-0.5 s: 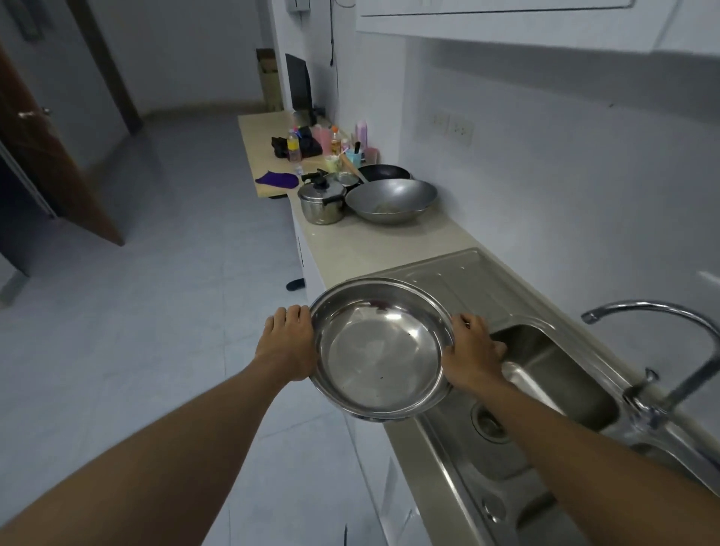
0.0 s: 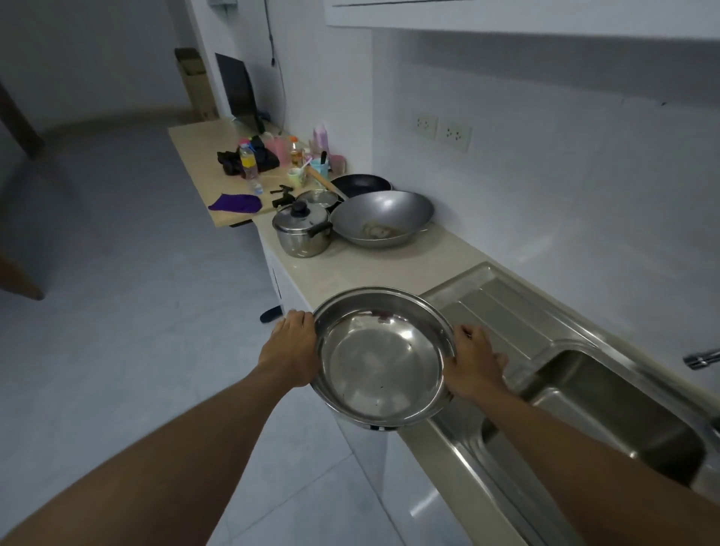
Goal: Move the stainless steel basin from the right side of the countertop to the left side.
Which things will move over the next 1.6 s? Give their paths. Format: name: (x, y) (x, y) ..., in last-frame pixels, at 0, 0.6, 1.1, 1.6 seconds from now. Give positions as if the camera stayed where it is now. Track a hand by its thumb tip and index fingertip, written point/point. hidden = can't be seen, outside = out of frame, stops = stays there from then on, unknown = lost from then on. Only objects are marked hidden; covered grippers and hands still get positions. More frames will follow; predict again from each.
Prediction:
round stainless steel basin: (381, 358) (374, 293) (370, 284) (354, 278)
left hand: (318, 359)/(314, 322) (328, 291)/(333, 259) (331, 275)/(339, 253) (324, 268)/(340, 238)
right hand: (451, 356)/(447, 342) (424, 298)/(429, 290) (414, 295)/(419, 285) (384, 299)/(403, 283)

